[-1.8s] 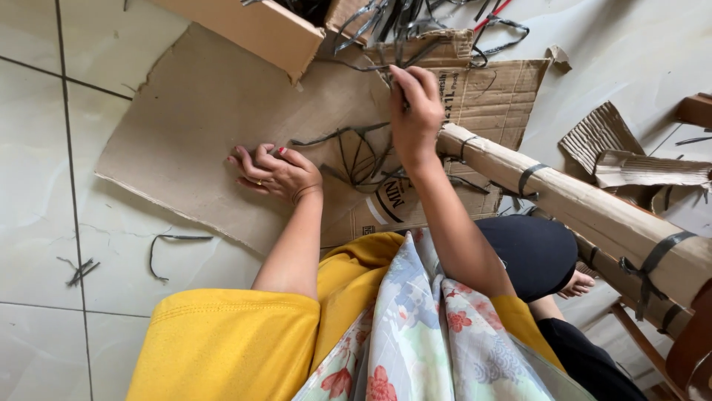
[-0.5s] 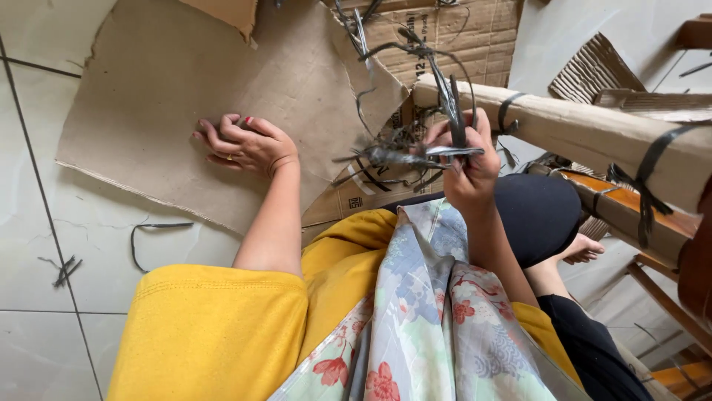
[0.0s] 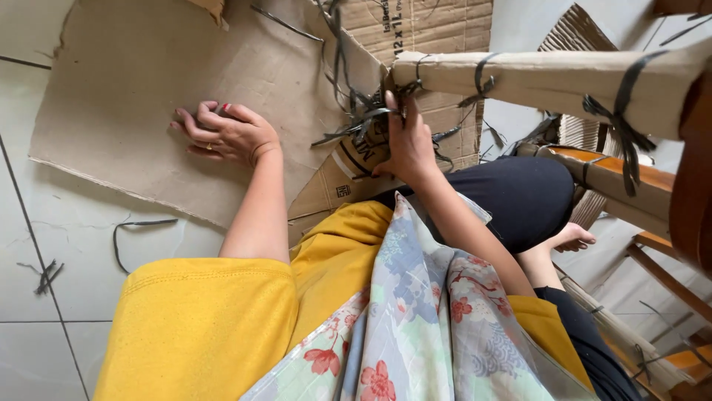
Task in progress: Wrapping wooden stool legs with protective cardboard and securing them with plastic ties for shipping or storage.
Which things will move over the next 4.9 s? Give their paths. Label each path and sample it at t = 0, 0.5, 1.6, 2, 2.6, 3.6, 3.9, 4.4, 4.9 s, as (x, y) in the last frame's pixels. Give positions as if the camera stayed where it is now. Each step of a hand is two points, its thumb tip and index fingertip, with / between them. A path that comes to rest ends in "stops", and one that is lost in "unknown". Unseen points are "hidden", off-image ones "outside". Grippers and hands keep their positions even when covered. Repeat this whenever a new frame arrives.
bundle of grey plastic ties: (362, 106) (354, 128) outside outside outside (658, 321) (648, 389) stops
left hand: (225, 106)/(212, 104) (229, 114)/(223, 110) outside outside (628, 379)/(635, 378) (711, 316)/(708, 319) outside outside outside
right hand: (374, 174)/(393, 90) (383, 163)/(379, 147) outside outside outside (690, 368)/(706, 369) outside outside outside

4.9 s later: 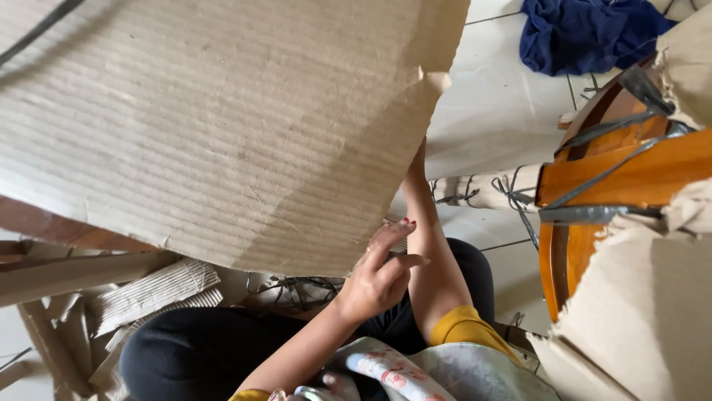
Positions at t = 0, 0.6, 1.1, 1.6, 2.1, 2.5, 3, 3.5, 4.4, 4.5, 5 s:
wooden stool with cardboard-covered seat: (234, 139) (281, 127) (310, 172) (359, 175) (383, 156) (366, 147) (367, 156) (302, 173) (294, 240) stops
rolled cardboard sleeve: (369, 210) (369, 210) (369, 210) (369, 210) (369, 210) (369, 210) (388, 224) (402, 251) (367, 257) (358, 261) (366, 235)
left hand: (403, 254)/(426, 254) (357, 285)/(282, 271) (318, 295)/(241, 282) (272, 275)/(215, 238) (320, 243)/(304, 198) (324, 212)/(293, 188) (331, 247)/(327, 240) (338, 271)/(339, 268) (325, 271)/(318, 260) (315, 275)/(310, 262) (328, 289)/(318, 273)
right hand: (382, 152)/(401, 143) (377, 178)/(406, 170) (388, 217)/(417, 209) (395, 220)/(423, 218) (398, 215)/(422, 225) (385, 201)/(410, 223) (375, 200)/(410, 191) (322, 193)/(357, 177) (345, 220)/(367, 198) (350, 249)/(353, 228) (383, 239)/(378, 246)

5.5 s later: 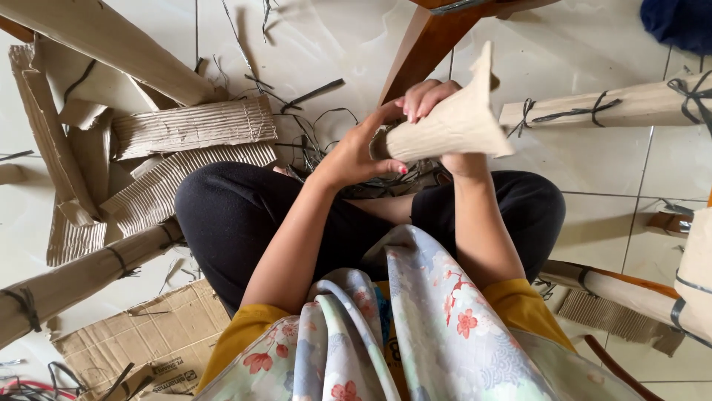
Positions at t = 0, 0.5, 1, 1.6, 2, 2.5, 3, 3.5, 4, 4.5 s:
rolled cardboard sleeve: (451, 125) (410, 102) (411, 75) (402, 61) (394, 60) stops
single grey plastic tie: hidden hidden hidden hidden hidden hidden hidden hidden (320, 130) (317, 109)
left hand: (409, 173)/(400, 101) (383, 120)/(376, 90) (387, 104)/(371, 78) (373, 92)/(365, 66) (371, 107)/(357, 53) (371, 109)/(345, 50) (336, 134)/(330, 102) (305, 131)/(316, 115) (296, 127)/(307, 104) (324, 109)/(318, 104)
right hand: (458, 114)/(425, 115) (382, 116)/(397, 85) (409, 72)/(430, 57) (387, 66)/(406, 56) (386, 73)/(406, 49) (420, 86)/(428, 70) (403, 140)/(410, 139) (367, 145)/(373, 147) (322, 141)/(327, 139) (330, 136)/(328, 133)

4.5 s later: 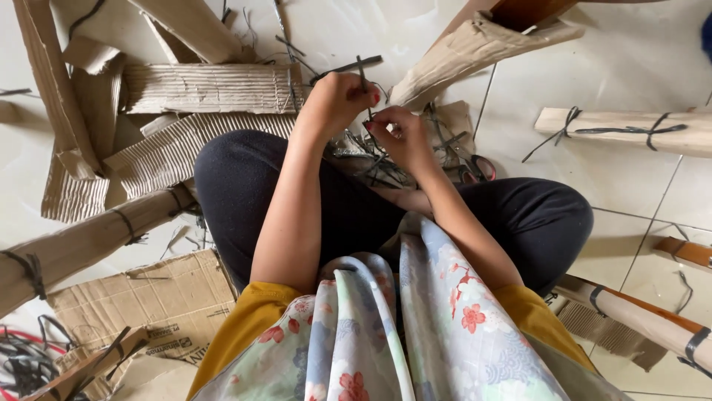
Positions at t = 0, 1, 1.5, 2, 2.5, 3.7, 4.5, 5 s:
rolled cardboard sleeve: (458, 58) (458, 58) (456, 70) (475, 56) (482, 49) (509, 48) (522, 36) (521, 37)
single grey plastic tie: (366, 98) (463, 81) (542, 67) (526, 63) outside (500, 70) (550, 82) (539, 82)
left hand: (376, 100)/(368, 92) (430, 104)/(419, 70) (470, 79)/(451, 34) (468, 49)/(459, 28) (454, 16)/outside (504, 123)/(529, 111) (507, 82)/(533, 51) (518, 73)/(523, 62)
right hand: (374, 128)/(373, 126) (524, 168)/(517, 172) (539, 78)/(553, 68) (491, 64)/(528, 21) (471, 41)/(497, 15) (475, 31)/(564, 5) (529, 64)/(547, 83) (516, 115)/(563, 97)

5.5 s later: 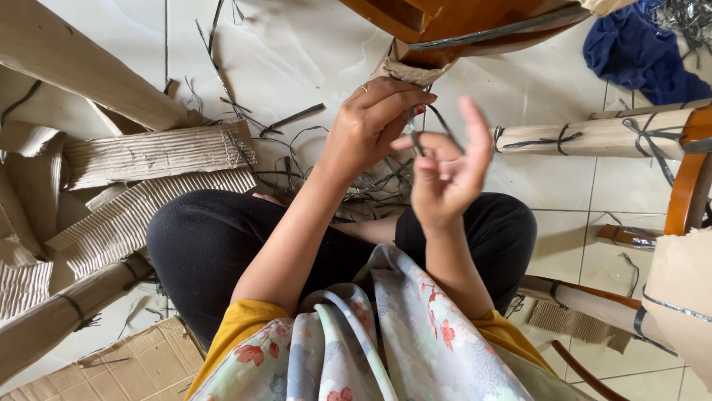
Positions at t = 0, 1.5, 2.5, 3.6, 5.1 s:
single grey plastic tie: (429, 109) (414, 100) (409, 91) (408, 98) (394, 96)
left hand: (415, 100)/(428, 99) (370, 146)/(376, 166) (402, 105)/(384, 67) (392, 106)/(395, 102) (325, 98)/(326, 100)
right hand: (418, 156)/(473, 96) (438, 104)/(430, 105) (428, 101)/(417, 106) (428, 98)/(415, 105) (428, 94)/(430, 108)

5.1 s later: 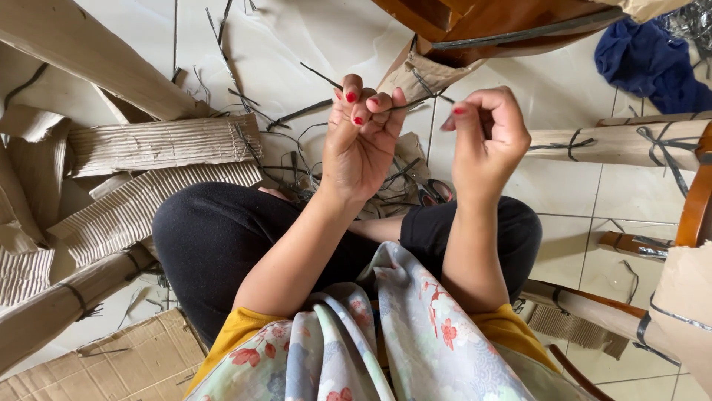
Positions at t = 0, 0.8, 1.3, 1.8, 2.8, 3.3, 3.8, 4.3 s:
rolled cardboard sleeve: (421, 78) (421, 78) (421, 78) (447, 63) (445, 59) (451, 67) (445, 67) (445, 67)
single grey plastic tie: (423, 98) (459, 82) (448, 93) (452, 96) (460, 93) (474, 88) (454, 89) (441, 85)
left hand: (351, 95)/(352, 97) (378, 112)/(361, 103) (368, 82)/(382, 81) (447, 95)/(456, 93) (450, 84)/(450, 77) (446, 108)/(450, 94) (442, 86)/(443, 90) (438, 89)/(433, 97)
right hand: (460, 98)/(458, 112) (467, 78)/(484, 94) (462, 78)/(469, 85) (461, 88)/(468, 88) (437, 131)/(446, 138) (442, 101)/(464, 97) (455, 99)/(462, 95) (443, 97)/(449, 91)

